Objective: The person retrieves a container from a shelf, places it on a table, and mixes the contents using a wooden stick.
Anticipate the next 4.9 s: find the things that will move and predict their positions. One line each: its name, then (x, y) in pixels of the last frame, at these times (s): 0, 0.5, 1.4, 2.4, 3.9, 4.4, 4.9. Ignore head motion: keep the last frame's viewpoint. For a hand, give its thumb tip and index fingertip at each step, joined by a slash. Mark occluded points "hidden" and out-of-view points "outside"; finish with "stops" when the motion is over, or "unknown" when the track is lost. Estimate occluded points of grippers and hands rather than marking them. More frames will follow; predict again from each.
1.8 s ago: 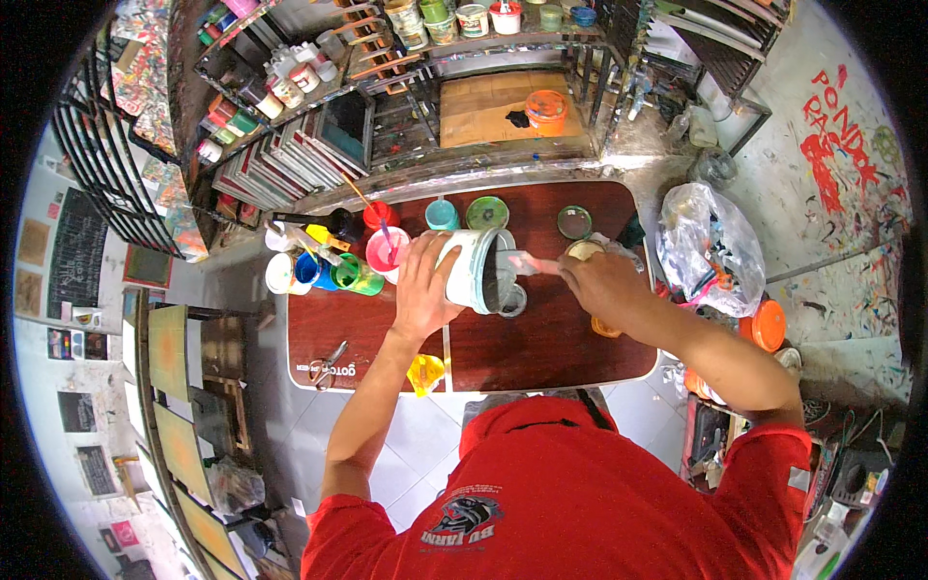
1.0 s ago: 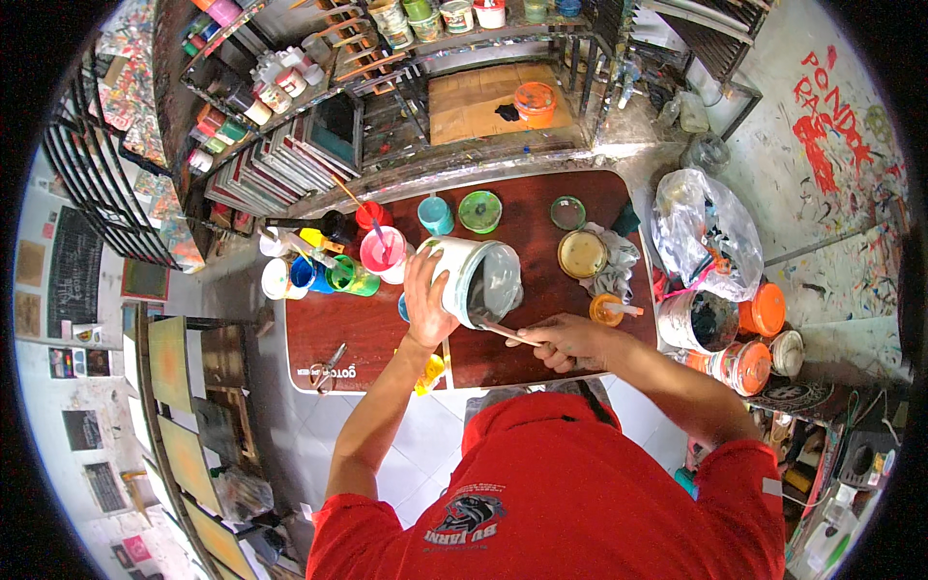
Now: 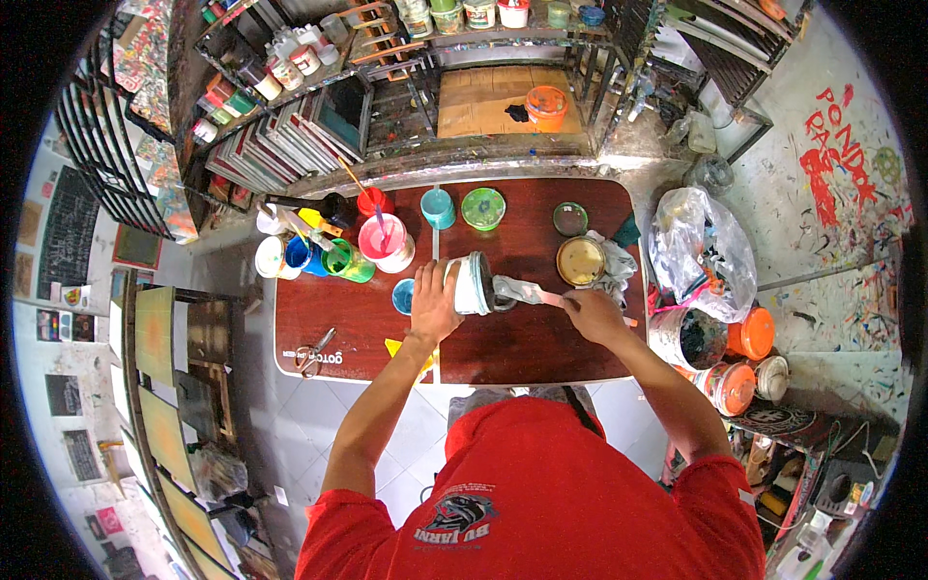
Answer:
white paint bucket: (465, 284) (469, 284) (473, 289) (474, 290) (442, 314) (444, 312) (476, 284)
paint-covered wooden spatula: (534, 294) (523, 291) (540, 315) (545, 313) (529, 315) (559, 332) (513, 259)
left hand: (460, 307)/(456, 262) (459, 305)/(462, 260) (461, 305)/(472, 267) (467, 307)/(471, 265) (475, 327)/(409, 299) (465, 324)/(416, 295) (474, 307)/(449, 262)
right hand: (562, 300)/(566, 301) (548, 300)/(549, 295) (572, 336)/(565, 321) (585, 336)/(566, 315) (555, 344)/(563, 337) (587, 369)/(595, 362) (552, 278)/(544, 254)

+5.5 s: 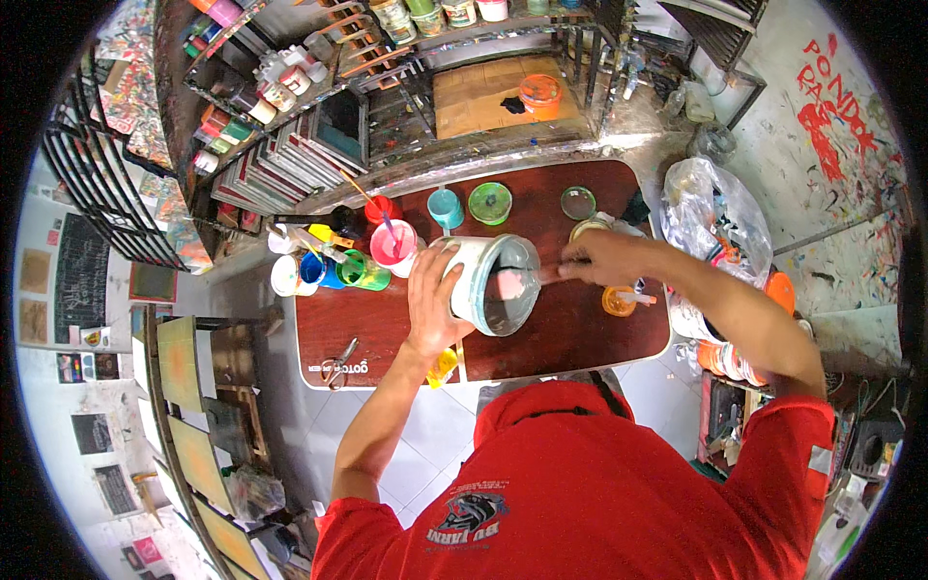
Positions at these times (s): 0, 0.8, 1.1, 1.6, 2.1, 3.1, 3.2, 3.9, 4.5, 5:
white paint bucket: (487, 283) (476, 285) (478, 285) (487, 283) (486, 286) (482, 284) (480, 285) (457, 285) (459, 288) (471, 288)
paint-covered wooden spatula: (536, 277) (542, 291) (552, 287) (548, 286) (557, 290) (563, 300) (570, 305) (506, 263) (495, 280) (500, 236)
left hand: (484, 309)/(459, 266) (479, 308)/(457, 268) (474, 307)/(459, 266) (478, 300)/(478, 261) (475, 302)/(479, 263) (479, 306)/(468, 263) (480, 306)/(463, 265) (483, 334)/(445, 269) (399, 313)/(459, 274) (403, 281)/(431, 258)
right hand: (559, 276)/(572, 277) (582, 298)/(584, 303) (588, 293)/(590, 290) (587, 295)/(576, 280) (601, 300)/(583, 286) (598, 312)/(598, 311) (605, 315)/(605, 312) (585, 259)/(564, 240) (578, 263)/(556, 246) (547, 237)/(552, 230)

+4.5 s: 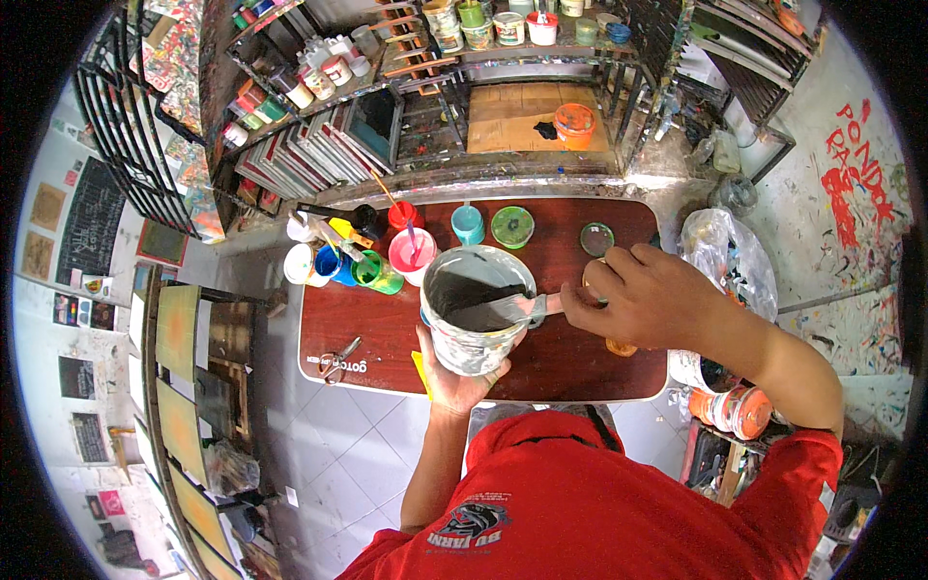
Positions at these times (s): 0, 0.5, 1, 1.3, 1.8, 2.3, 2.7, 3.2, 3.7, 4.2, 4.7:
white paint bucket: (477, 307) (489, 309) (466, 300) (462, 285) (464, 277) (467, 282) (477, 283) (476, 273) (490, 277) (474, 274) (473, 295)
paint-covered wooden spatula: (519, 309) (530, 267) (529, 300) (513, 269) (514, 277) (523, 261) (528, 262) (542, 253) (544, 305) (526, 315) (555, 315)
left hand: (415, 322)/(480, 294) (425, 291)/(454, 273) (387, 272)/(438, 241) (396, 260)/(447, 228) (391, 250)/(443, 221) (391, 251)/(447, 224) (402, 249)/(460, 224) (413, 248)/(451, 223) (435, 249)/(468, 230) (419, 260)/(444, 241) (451, 293)/(435, 270)
right hand: (600, 305)/(582, 287) (574, 275)/(580, 269) (592, 324)/(604, 317) (567, 303)/(580, 300) (569, 298)/(578, 294) (571, 291)/(579, 280) (579, 285)/(585, 277) (578, 278)/(589, 273) (551, 317)/(576, 327) (558, 343)/(560, 358) (582, 328)/(594, 342)

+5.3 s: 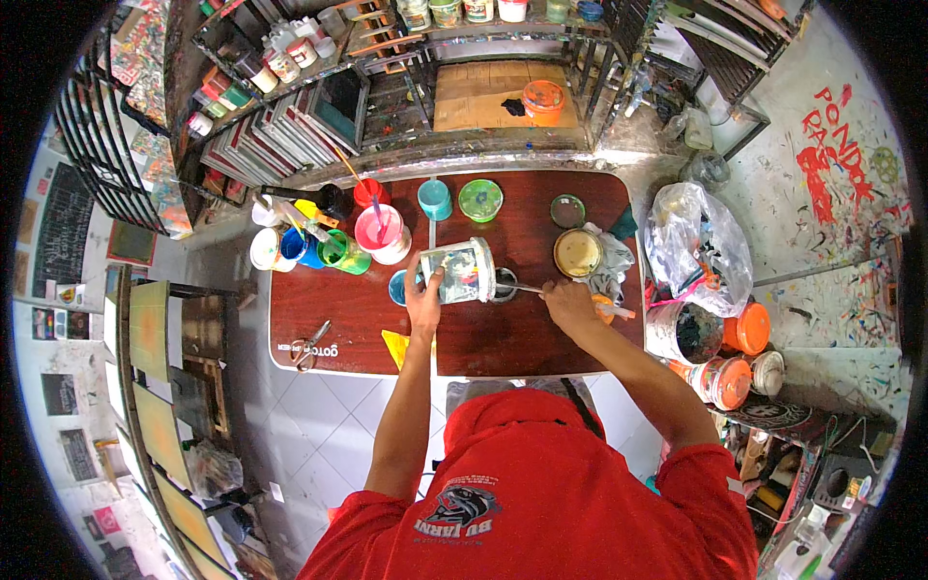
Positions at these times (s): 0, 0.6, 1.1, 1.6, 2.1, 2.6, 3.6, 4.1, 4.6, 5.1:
white paint bucket: (457, 273) (470, 274) (467, 276) (447, 260) (446, 250) (456, 256) (426, 257) (417, 273) (392, 292) (405, 294)
paint-covered wooden spatula: (525, 287) (535, 304) (539, 307) (519, 269) (515, 229) (499, 291) (491, 280) (511, 285) (501, 293) (513, 302)
left hand: (438, 269)/(422, 252) (457, 272)/(434, 255) (453, 274)/(432, 257) (404, 256)/(425, 243) (392, 231)/(412, 210) (396, 230)/(426, 210) (380, 262)/(397, 240) (375, 284)/(388, 263) (342, 310)/(362, 284) (355, 308)/(375, 283)
right hand: (547, 295)/(550, 288) (574, 328)/(564, 306) (586, 329)/(575, 310) (590, 299)/(569, 271) (558, 250)/(560, 240) (533, 310)/(536, 316) (537, 318)/(538, 341) (544, 318)/(545, 314) (529, 317)/(537, 315) (546, 324)/(555, 323)

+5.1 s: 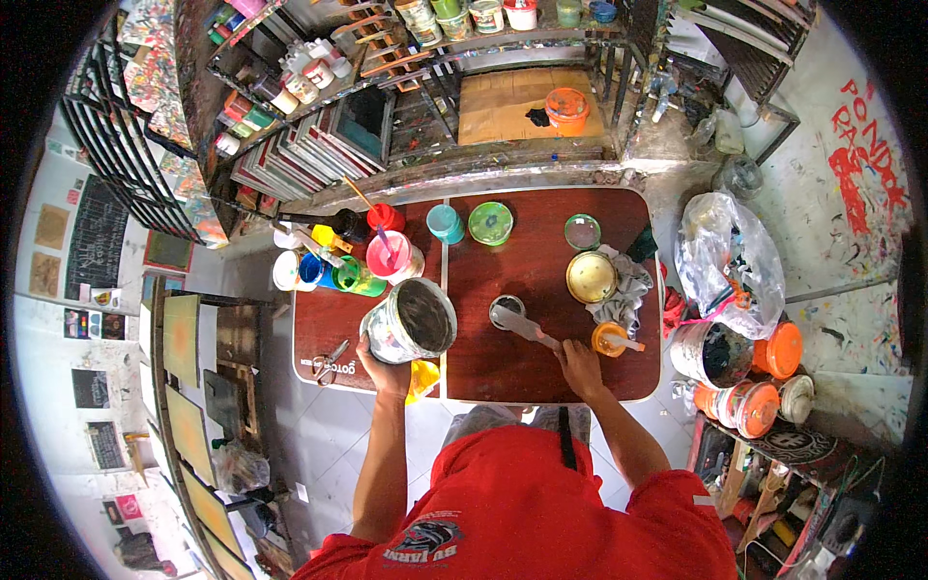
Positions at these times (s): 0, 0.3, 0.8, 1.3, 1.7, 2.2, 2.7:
white paint bucket: (409, 322) (419, 320) (428, 320) (421, 315) (424, 320) (431, 311) (415, 288)
paint-covered wooden spatula: (525, 328) (536, 337) (549, 351) (450, 330) (409, 322) (401, 323) (413, 277)
left hand: (359, 336)/(381, 310) (369, 333)/(391, 308) (380, 331)/(402, 307) (389, 301)/(417, 290) (382, 280)/(420, 271) (392, 279)/(423, 272) (355, 279)/(390, 246)
right hand: (558, 350)/(568, 349) (565, 368)/(576, 368) (577, 387)/(588, 385) (537, 360)/(526, 331) (452, 337)/(454, 320) (443, 349)/(441, 329) (454, 304)/(451, 283)

